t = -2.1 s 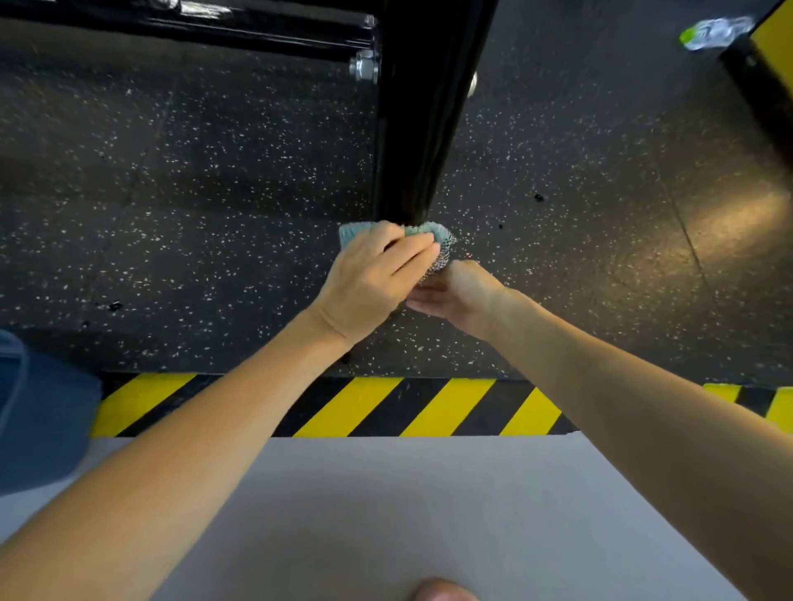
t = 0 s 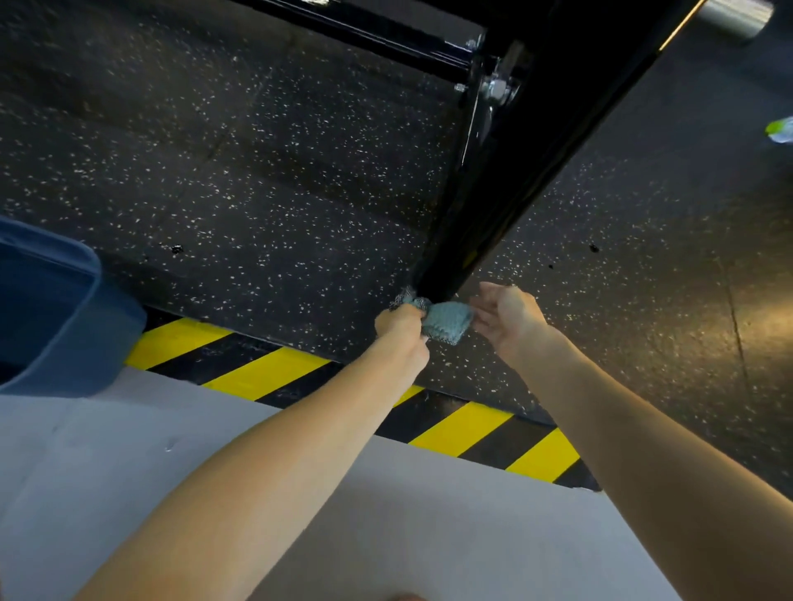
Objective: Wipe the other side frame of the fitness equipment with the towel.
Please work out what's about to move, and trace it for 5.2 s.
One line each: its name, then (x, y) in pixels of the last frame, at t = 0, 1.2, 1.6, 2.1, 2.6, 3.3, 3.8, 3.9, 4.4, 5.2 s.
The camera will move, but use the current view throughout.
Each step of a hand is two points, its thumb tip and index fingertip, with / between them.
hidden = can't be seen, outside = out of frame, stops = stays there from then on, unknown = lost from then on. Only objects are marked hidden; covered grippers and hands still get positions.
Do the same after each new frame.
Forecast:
teal cleaning towel with mesh side: (436, 317) (461, 206) (485, 185) (476, 203) (414, 291) (466, 269) outside hidden hidden hidden
left hand: (420, 315)/(405, 310) (448, 207)/(466, 188) (462, 178)/(487, 150) (451, 222)/(461, 158) (409, 292)/(410, 267) (461, 269)/(443, 257) outside/(718, 63) unknown
right hand: (488, 299)/(481, 291) (484, 274)/(466, 259) (479, 277)/(475, 254) (477, 278)/(468, 261) (471, 300)/(460, 278) (499, 265)/(485, 254) outside/(759, 189) outside unknown

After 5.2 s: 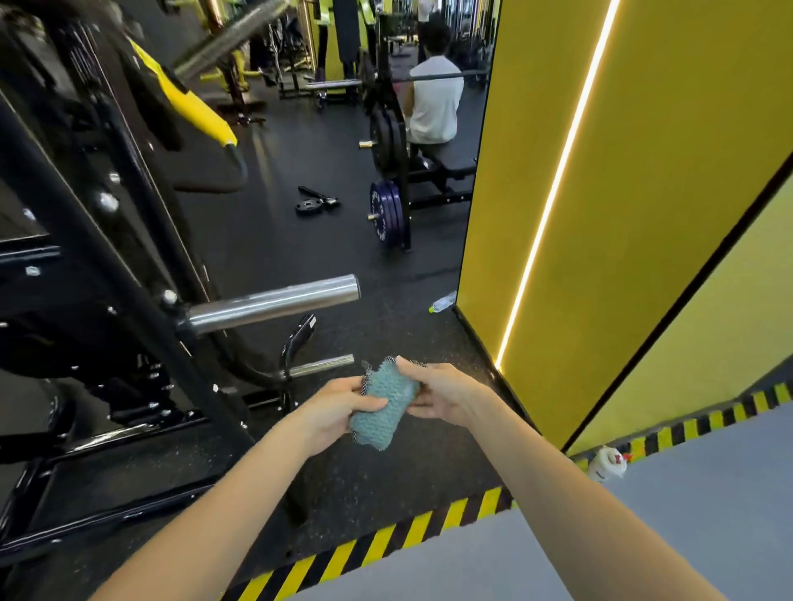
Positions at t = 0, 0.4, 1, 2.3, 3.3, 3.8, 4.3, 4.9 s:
teal cleaning towel with mesh side: (383, 403) (345, 289) (289, 187) outside outside outside outside outside
left hand: (386, 408)/(391, 394) (343, 304)/(342, 297) (271, 183)/(271, 179) outside outside outside outside outside
right hand: (393, 362)/(394, 376) (355, 271)/(353, 269) (306, 189)/(290, 184) (68, 75)/(47, 78) outside outside outside outside

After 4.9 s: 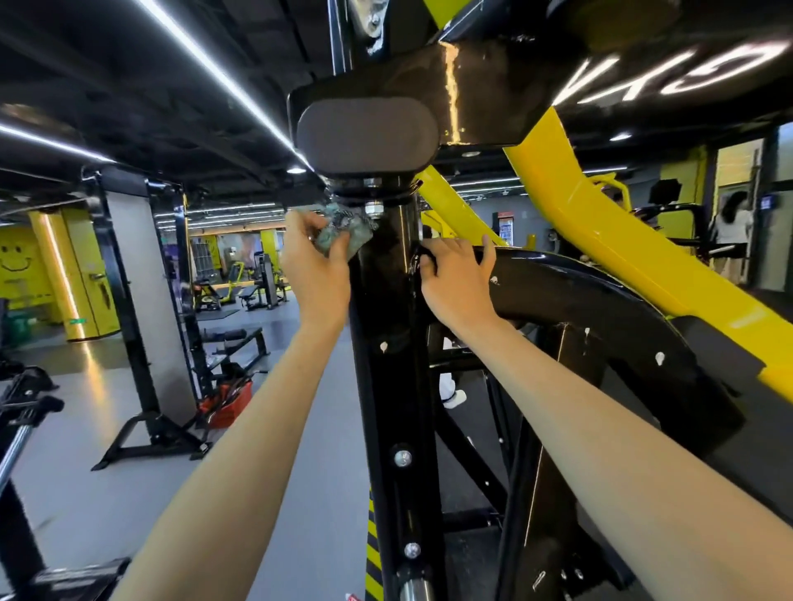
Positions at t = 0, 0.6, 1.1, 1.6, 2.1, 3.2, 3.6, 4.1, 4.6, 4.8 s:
teal cleaning towel with mesh side: (342, 228) (416, 301) (382, 274) (391, 325) (417, 416) (400, 364) (401, 346) (445, 383) (443, 348) (442, 334)
left hand: (341, 236)/(327, 227) (386, 301)/(400, 295) (353, 280)/(374, 262) (368, 331)/(380, 322) (393, 421)/(414, 412) (380, 370)/(388, 357) (381, 354)/(389, 339) (428, 395)/(440, 387) (436, 406)/(435, 407) (434, 367)/(428, 378)
right hand: (427, 251)/(419, 240) (442, 282)/(441, 237) (438, 340)/(438, 342) (431, 328)/(422, 333) (431, 323)/(418, 342) (437, 331)/(410, 351) (452, 355)/(422, 368) (468, 384)/(435, 403) (476, 399)/(443, 424) (473, 395)/(438, 419)

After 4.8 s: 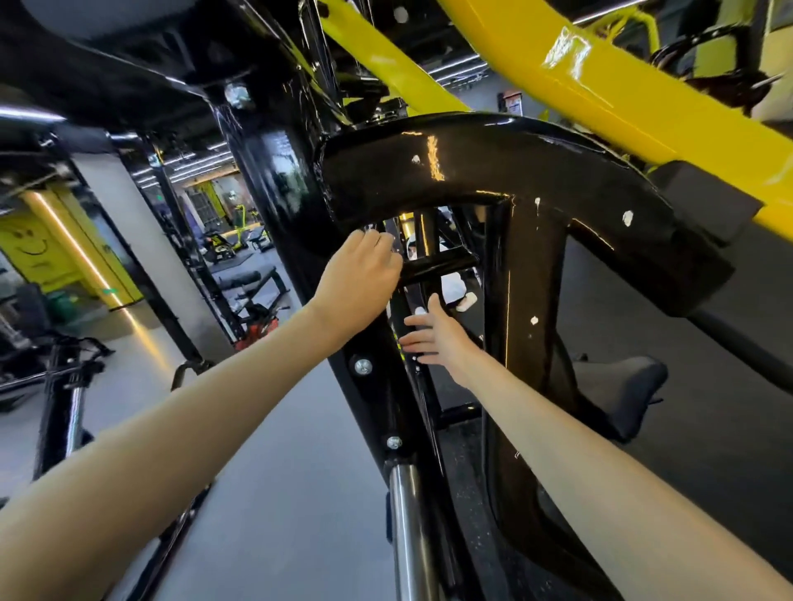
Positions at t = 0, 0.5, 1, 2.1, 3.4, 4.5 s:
teal cleaning towel with mesh side: (375, 235) hidden hidden (418, 425) (392, 433) (407, 337)
left hand: (372, 272)/(370, 285) (423, 370)/(418, 374) (398, 379)/(407, 366) (405, 440)/(416, 425) (377, 443)/(390, 441) (343, 426)/(333, 408)
right hand: (431, 295)/(402, 324) (461, 346)/(434, 376) (417, 342)/(386, 366) (450, 367)/(432, 380) (428, 385)/(413, 400) (410, 354)/(404, 335)

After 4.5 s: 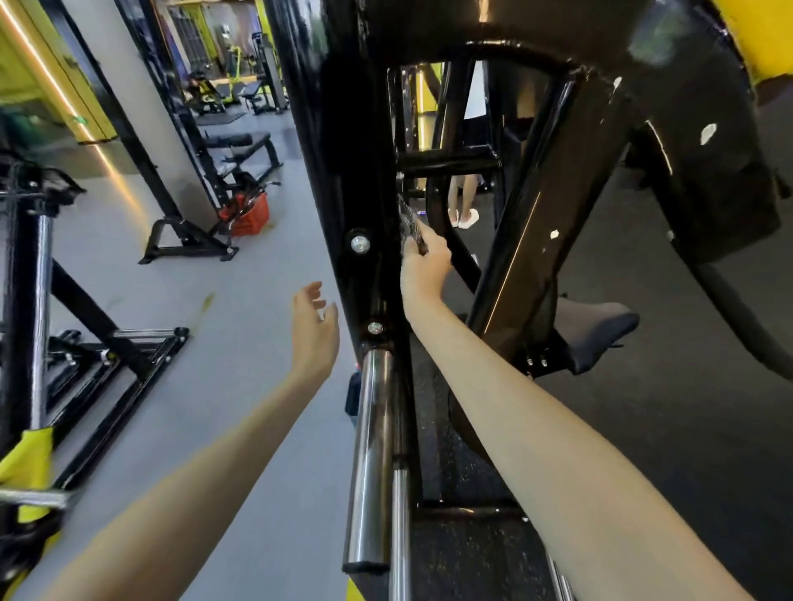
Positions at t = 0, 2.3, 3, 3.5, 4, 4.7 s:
teal cleaning towel with mesh side: (411, 227) (376, 382) (378, 396) (385, 418) (378, 398) (383, 409)
left hand: (328, 303)/(320, 285) (364, 397)/(366, 385) (364, 407)/(372, 395) (367, 429)/(381, 420) (361, 410)/(371, 398) (365, 415)/(379, 405)
right hand: (411, 246)/(409, 225) (386, 392)/(395, 380) (395, 391)/(398, 384) (392, 391)/(393, 386) (392, 390)/(392, 383) (392, 391)/(394, 371)

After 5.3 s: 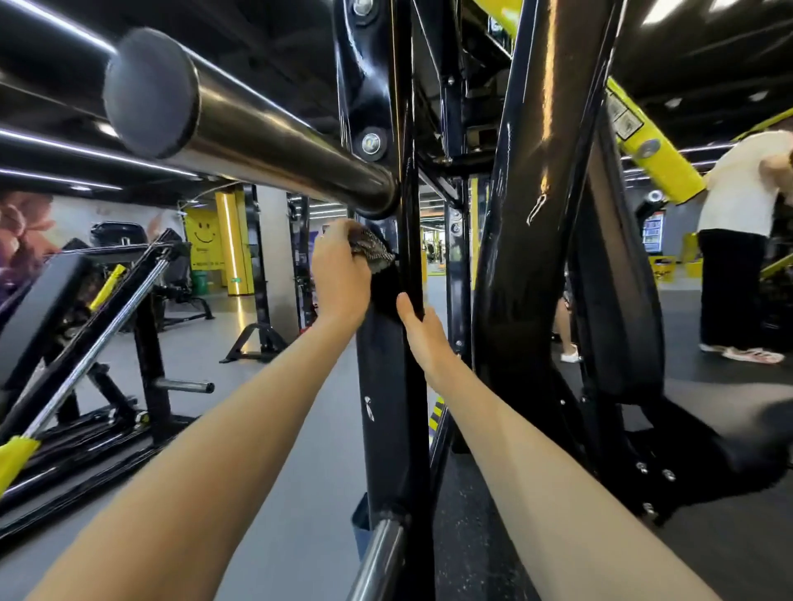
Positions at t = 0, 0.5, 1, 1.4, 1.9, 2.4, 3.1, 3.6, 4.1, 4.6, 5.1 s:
teal cleaning towel with mesh side: (369, 249) (372, 338) (383, 427) (380, 434) (380, 439) (382, 403) (345, 446) (387, 386) (406, 324) (439, 308) (430, 417)
left hand: (345, 257)/(356, 226) (342, 344)/(364, 321) (357, 443)/(374, 418) (355, 449)/(371, 424) (357, 444)/(374, 424) (357, 402)/(375, 389) (364, 462)/(369, 465) (372, 395)/(382, 370) (382, 335)/(428, 310) (416, 306)/(425, 296) (396, 402)/(439, 394)
right hand: (404, 297)/(408, 300) (390, 341)/(408, 345) (390, 363)/(408, 355) (397, 368)/(408, 358) (397, 370)/(408, 360) (396, 370)/(406, 360) (398, 371)/(408, 361) (409, 346)/(436, 330) (448, 348)/(440, 320) (456, 346)/(460, 354) (454, 356)/(455, 362)

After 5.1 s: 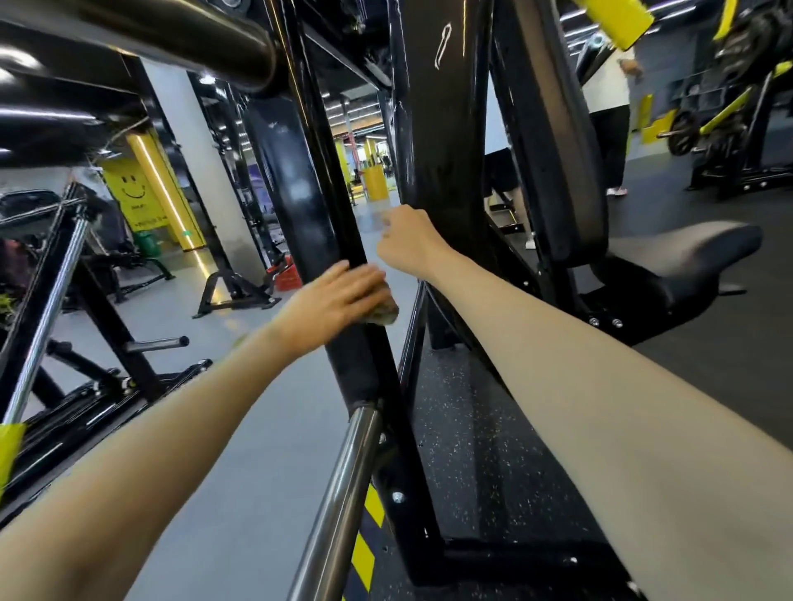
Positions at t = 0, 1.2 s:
teal cleaning towel with mesh side: (379, 310) (385, 380)
left hand: (342, 303)/(384, 286) (333, 389)/(384, 367)
right hand: (388, 242)/(388, 247) (388, 326)/(389, 331)

